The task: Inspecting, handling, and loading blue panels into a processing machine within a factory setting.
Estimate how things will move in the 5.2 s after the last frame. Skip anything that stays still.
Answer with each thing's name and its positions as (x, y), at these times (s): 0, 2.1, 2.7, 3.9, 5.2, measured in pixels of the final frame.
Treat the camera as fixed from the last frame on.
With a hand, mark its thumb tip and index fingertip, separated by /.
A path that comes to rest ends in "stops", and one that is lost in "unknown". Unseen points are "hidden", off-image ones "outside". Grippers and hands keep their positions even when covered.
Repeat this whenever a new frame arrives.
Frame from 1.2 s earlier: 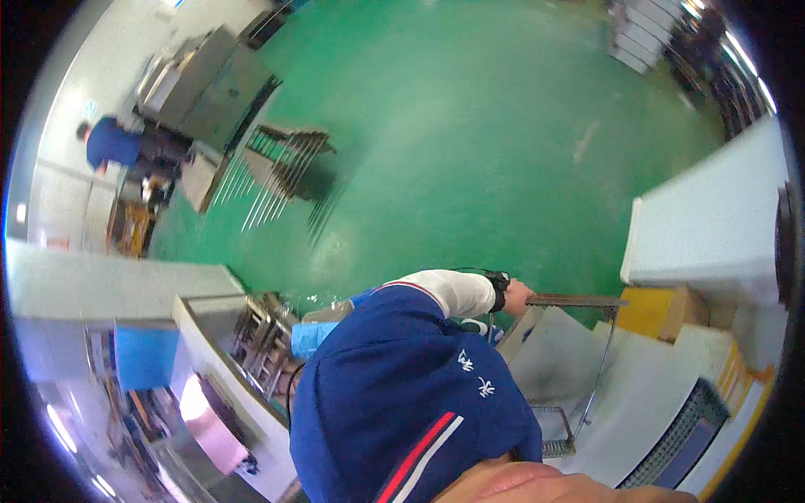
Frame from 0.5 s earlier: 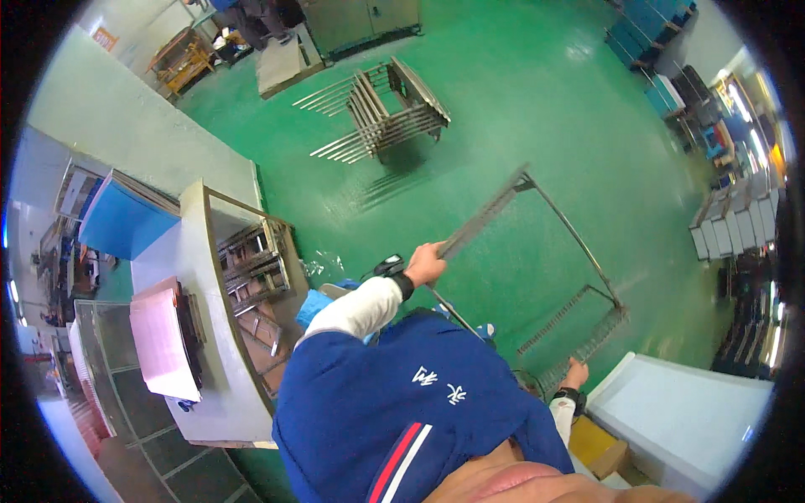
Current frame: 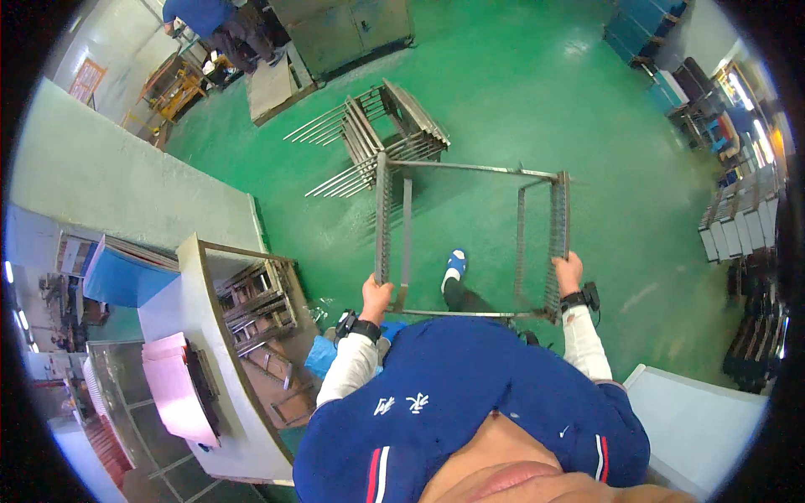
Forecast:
empty metal slotted rack: (472, 241) (385, 100) (373, 100) (376, 103) (390, 107)
left hand: (390, 285)/(387, 276) (358, 142)/(353, 141) (343, 145)/(339, 143) (341, 147)/(338, 151) (332, 164)/(331, 163)
right hand: (557, 258)/(562, 256) (461, 97)/(462, 93) (441, 89)/(448, 92) (439, 93)/(446, 93) (462, 186)/(461, 192)

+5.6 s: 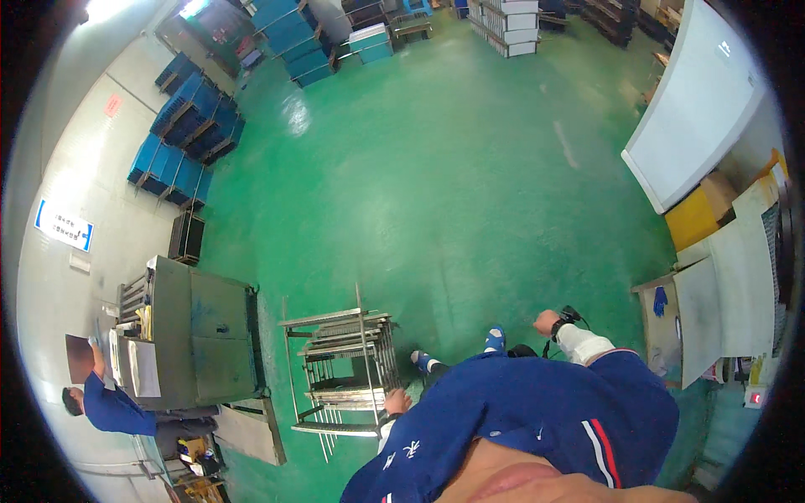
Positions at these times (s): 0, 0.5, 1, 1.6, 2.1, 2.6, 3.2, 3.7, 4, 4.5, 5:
left hand: (406, 391)/(403, 388) (442, 338)/(440, 338) (448, 290)/(446, 292) (451, 276)/(451, 277) (467, 257)/(467, 260) (521, 254)/(519, 258) (541, 242)/(538, 246) (541, 221)/(538, 225) (538, 201)/(537, 204) (524, 190)/(524, 192) (551, 181)/(549, 182)
right hand: (543, 330)/(544, 330) (547, 358)/(549, 356) (553, 324)/(560, 327) (535, 284)/(535, 290) (557, 291)/(557, 297) (594, 314)/(597, 316) (591, 312)/(592, 313) (596, 312)/(598, 315) (602, 266)/(601, 270) (596, 218)/(595, 223) (615, 221)/(615, 227)

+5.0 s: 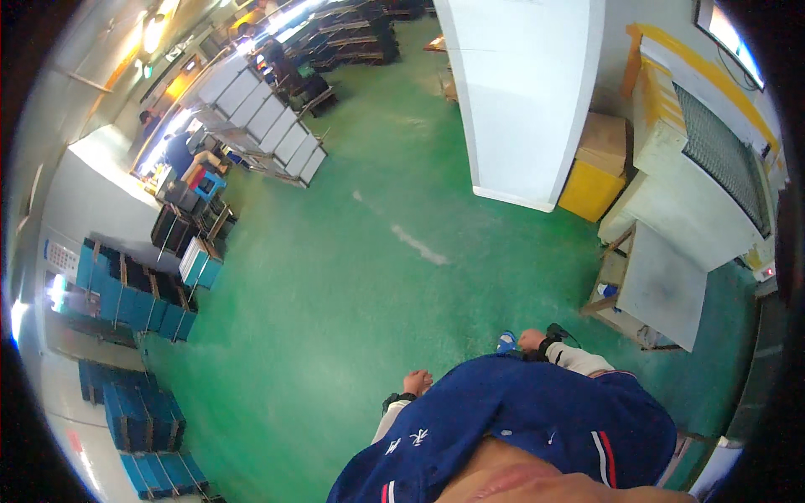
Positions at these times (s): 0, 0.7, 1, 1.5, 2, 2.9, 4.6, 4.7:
left hand: (430, 376)/(429, 373) (444, 332)/(442, 333) (463, 314)/(461, 317) (452, 331)/(451, 333) (421, 342)/(422, 344) (373, 306)/(376, 309) (314, 240)/(316, 246) (313, 243)/(315, 248)
right hand: (519, 344)/(523, 347) (544, 357)/(548, 358) (548, 359)/(552, 360) (545, 342)/(547, 340) (500, 326)/(502, 324) (401, 286)/(406, 284) (353, 209)/(358, 209) (354, 209)/(358, 209)

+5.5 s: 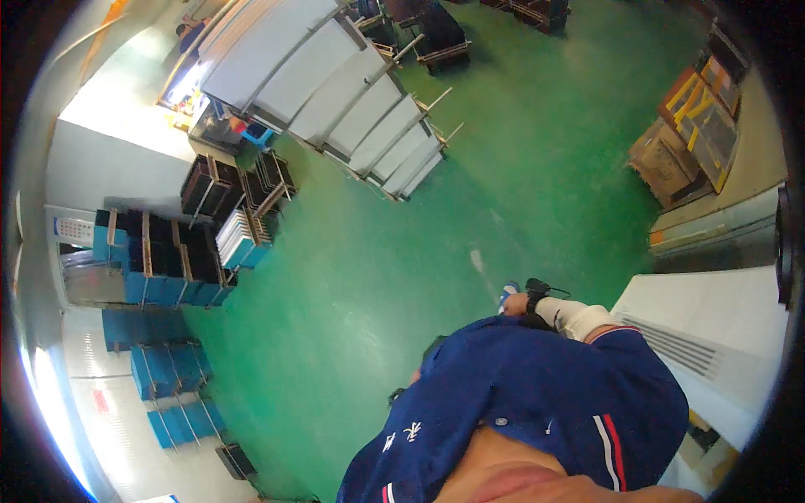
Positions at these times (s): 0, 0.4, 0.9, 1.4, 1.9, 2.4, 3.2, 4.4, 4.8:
left hand: (428, 369)/(426, 364) (438, 355)/(435, 349) (438, 313)/(439, 305) (432, 261)/(436, 251) (444, 247)/(446, 237) (467, 234)/(462, 223) (476, 215)/(471, 210) unknown
right hand: (504, 321)/(509, 316) (517, 304)/(519, 300) (521, 288)/(523, 285) (521, 258)/(522, 256) (526, 199)/(526, 199) (548, 168)/(549, 172) (547, 158)/(542, 157) (441, 10)/outside (462, 75)/(462, 76)

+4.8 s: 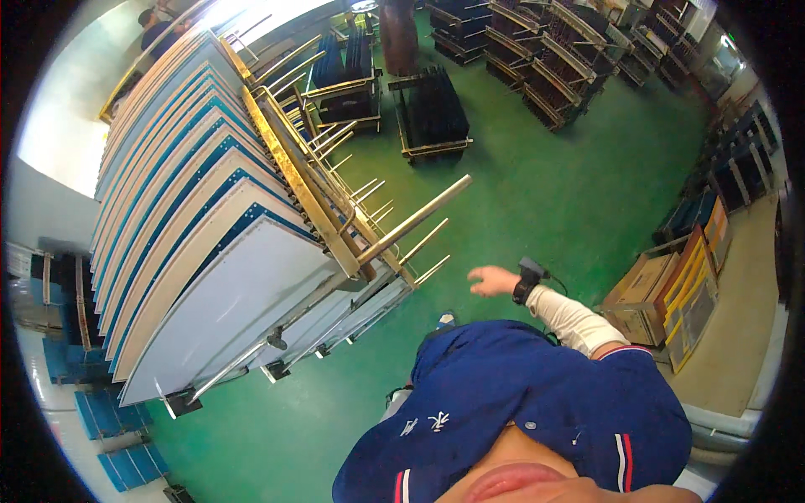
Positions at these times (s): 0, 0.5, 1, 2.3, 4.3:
right hand: (475, 291)/(471, 279) (489, 318)/(488, 310) (520, 322)/(516, 316) (547, 267)/(544, 266) (591, 207)/(587, 208)

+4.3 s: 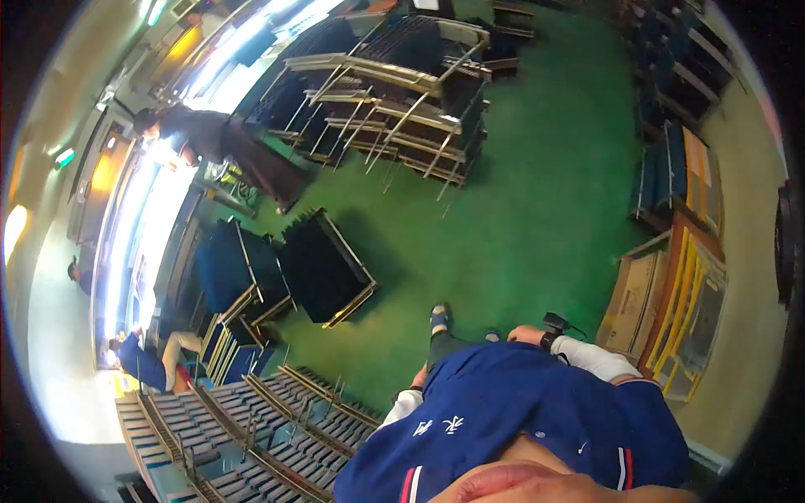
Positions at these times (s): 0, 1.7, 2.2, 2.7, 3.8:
metal rack loaded with dark blue panels: (498, 53) (498, 53) (498, 53) (562, 102) (558, 195)
left hand: (435, 369)/(431, 359) (480, 189)/(476, 193) (542, 135)/(542, 141) (538, 147)/(537, 154) (499, 175)/(497, 179)
right hand: (509, 346)/(508, 343) (570, 224)/(570, 229) (595, 201)/(592, 205) (578, 196)/(573, 203) (581, 264)/(582, 266)

